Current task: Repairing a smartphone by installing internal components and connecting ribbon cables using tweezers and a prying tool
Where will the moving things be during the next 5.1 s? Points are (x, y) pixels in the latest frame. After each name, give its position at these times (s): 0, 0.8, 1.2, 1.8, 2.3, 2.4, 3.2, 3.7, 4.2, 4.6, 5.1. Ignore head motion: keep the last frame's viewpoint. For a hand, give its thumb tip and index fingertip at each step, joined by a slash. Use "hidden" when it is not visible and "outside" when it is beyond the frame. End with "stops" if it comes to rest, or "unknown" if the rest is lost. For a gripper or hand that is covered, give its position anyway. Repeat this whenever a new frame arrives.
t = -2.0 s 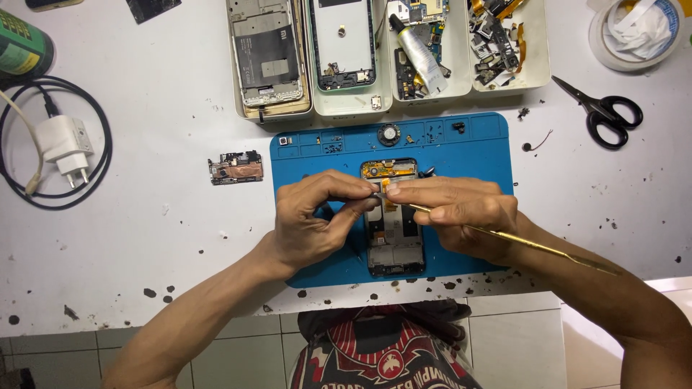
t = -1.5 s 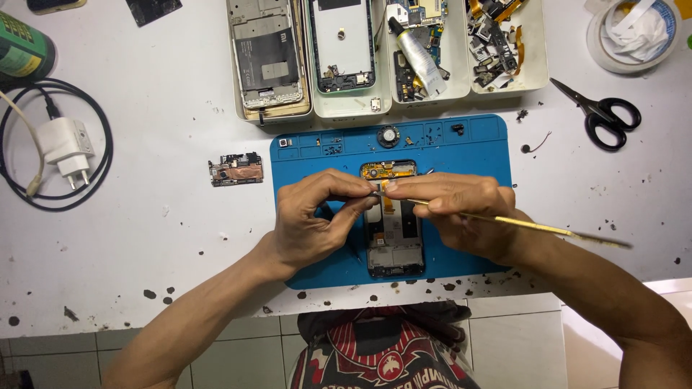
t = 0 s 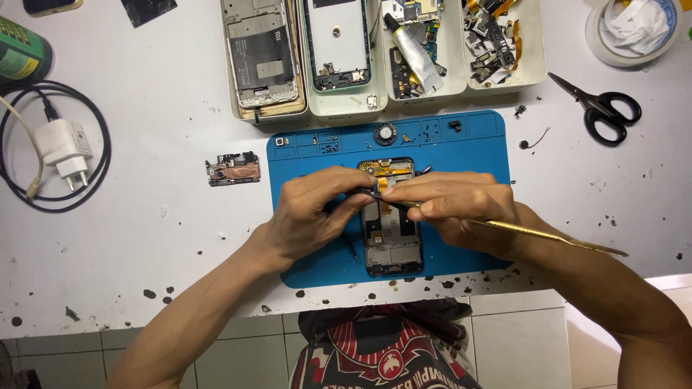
gold metal prying tool: (504, 226) (503, 223) (503, 221) (465, 217) (534, 195) (540, 188) (478, 155) (462, 156) (439, 178) (447, 182) (451, 182)
black plastic speaker module: (381, 196) (381, 194) (379, 190) (384, 184) (377, 176) (378, 176) (368, 156) (367, 155) (373, 157) (375, 155) (379, 160)
left hand: (369, 192)/(377, 179) (373, 198)/(375, 195) (377, 193)/(376, 187) (356, 187)/(364, 186) (358, 187)/(355, 178) (358, 187)/(357, 177) (337, 163)/(356, 144) (350, 169)/(355, 147) (358, 177)/(358, 161) (360, 178)/(365, 146) (363, 181)/(363, 163)
right hand: (412, 210)/(425, 207) (415, 212)/(430, 208) (409, 204)/(425, 202) (423, 208)/(405, 205) (479, 201)/(454, 171) (501, 190)/(457, 168) (460, 174)/(461, 98) (457, 140)/(469, 130) (409, 188)/(399, 169) (400, 183)/(403, 183) (398, 180)/(405, 181)

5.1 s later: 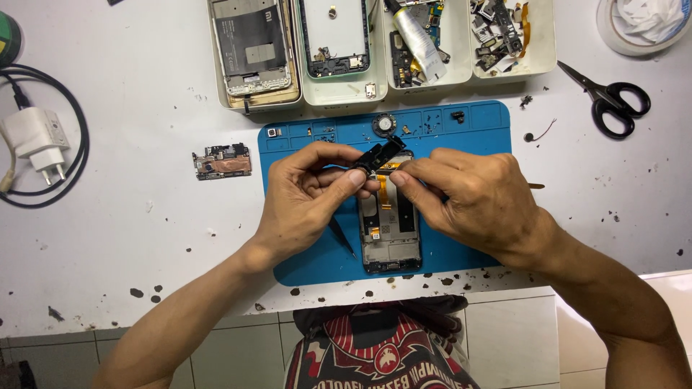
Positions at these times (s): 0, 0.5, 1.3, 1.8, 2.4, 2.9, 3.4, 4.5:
gold metal prying tool: (454, 178) (457, 181) (456, 181) (458, 180) (458, 180) (459, 180) (475, 182) (478, 179)
black plastic speaker module: (378, 155) (375, 154) (370, 153) (372, 154) (372, 157) (367, 159) (377, 173) (388, 172)
left hand: (362, 177)/(362, 157) (363, 179)/(355, 165) (365, 179)/(366, 143) (365, 180)/(369, 145) (366, 180)/(368, 145) (365, 182)/(367, 149) (374, 194)/(381, 164) (377, 196)/(389, 156)
right hand: (398, 176)/(406, 177) (396, 175)/(408, 174) (393, 178)/(406, 177) (397, 177)/(410, 175) (396, 178)/(410, 178) (393, 177)/(405, 176) (397, 185)/(420, 189) (390, 175)/(430, 191)

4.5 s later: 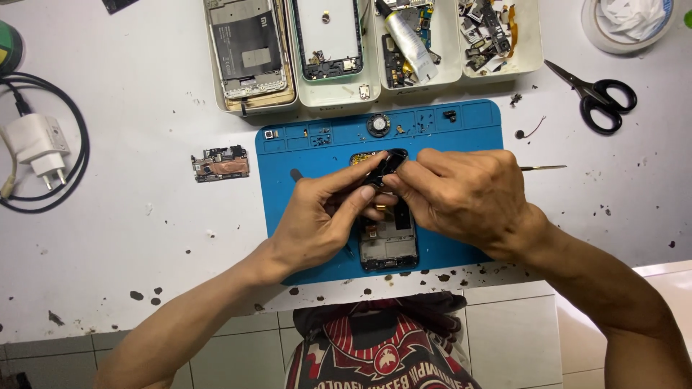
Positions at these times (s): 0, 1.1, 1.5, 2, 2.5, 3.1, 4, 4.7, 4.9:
gold metal prying tool: (471, 175) (473, 177) (463, 185) (458, 183) (453, 180) (464, 174) (452, 188) stops
black plastic speaker module: (384, 170) (380, 165) (379, 168) (382, 168) (378, 161) (367, 156) (365, 158) (367, 160) (366, 154)
left hand: (373, 194)/(385, 154) (370, 186)/(382, 163) (373, 190)/(390, 172) (373, 186)/(395, 171) (369, 180)/(387, 161) (366, 177)/(384, 180) (370, 182)/(380, 193) (370, 182)/(386, 186) (368, 173)/(381, 185)
right hand: (386, 173)/(426, 188) (388, 177)/(423, 188) (391, 187)/(413, 198) (390, 180)/(409, 212) (388, 169)/(410, 197) (392, 168)/(403, 174) (388, 178)/(399, 198) (384, 171)/(399, 206) (386, 168)/(401, 199)

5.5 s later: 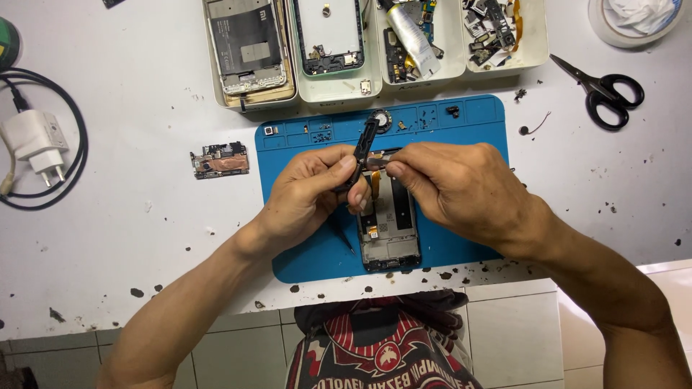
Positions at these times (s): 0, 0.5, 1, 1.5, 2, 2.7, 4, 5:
black plastic speaker module: (363, 149) (366, 150) (373, 155) (373, 157) (369, 151) (373, 159) stops
left hand: (352, 157)/(378, 167) (355, 160)/(380, 168) (368, 169)/(375, 193) (370, 175)/(374, 195) (359, 171)/(383, 172) (370, 181)/(379, 192) (369, 174)/(379, 194) (374, 178)/(379, 198)
right hand: (396, 158)/(395, 174) (396, 162)/(392, 174) (395, 181)/(389, 185) (391, 182)/(385, 194) (397, 164)/(403, 197) (396, 165)/(427, 206) (385, 171)/(421, 209) (390, 172)/(418, 210)

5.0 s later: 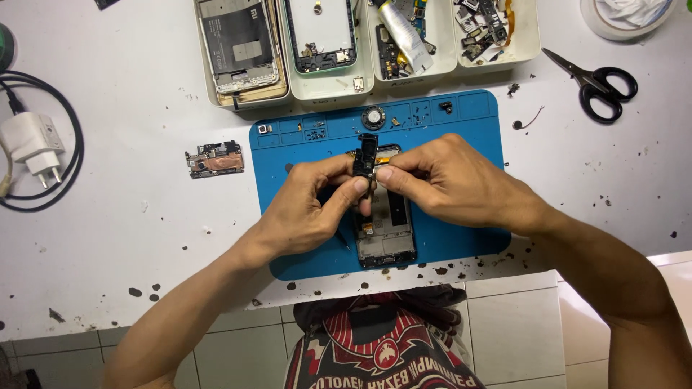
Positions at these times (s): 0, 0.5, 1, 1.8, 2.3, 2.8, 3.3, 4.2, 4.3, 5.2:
gold metal prying tool: (449, 167) (451, 160) (458, 168) (521, 85) (631, 43) (477, 162) (509, 141) (478, 130) (476, 133) (465, 135)
black plastic speaker module: (365, 157) (354, 153) (366, 174) (377, 164) (371, 154) (371, 151) (376, 158) (376, 145) stops
left hand: (367, 174)/(373, 194) (342, 165)/(375, 151) (346, 165)/(379, 142) (361, 175)/(356, 172) (350, 164)/(349, 154) (345, 157)/(349, 147) (353, 159)/(356, 154) (358, 146)/(364, 134) stops
right hand: (384, 168)/(412, 205) (411, 156)/(387, 139) (394, 170)/(389, 154) (528, 115)/(554, 45) (617, 46)/(539, 68) (407, 157)/(393, 146) (428, 140)/(401, 132) (403, 137)/(398, 137) (401, 139)/(397, 139) (391, 141)/(389, 142)

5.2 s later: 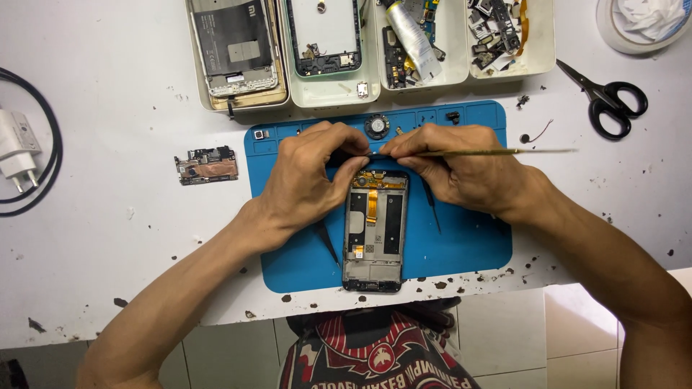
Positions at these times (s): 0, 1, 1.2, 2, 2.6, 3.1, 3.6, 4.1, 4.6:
gold metal prying tool: (476, 152) (481, 163) (478, 179) (474, 203) (480, 198) (487, 184) (503, 196) (503, 215) (498, 226)
black plastic speaker module: (377, 157) (377, 159) (378, 163) (382, 166) (383, 166) (384, 164) (384, 169) stops
left hand: (359, 156)/(368, 148) (362, 157)/(367, 151) (363, 161)/(370, 154) (364, 163)/(374, 151) (363, 165)/(372, 156) (361, 164)/(372, 160) (366, 168)/(375, 174) (367, 180)/(352, 200) (369, 177)/(348, 198)
right hand: (397, 154)/(395, 155) (397, 161)/(399, 160) (399, 172)/(399, 170) (404, 184)/(400, 186) (411, 186)/(407, 184) (413, 179)/(410, 176) (418, 193)/(411, 190) (422, 205)/(403, 206) (420, 207)/(397, 203)

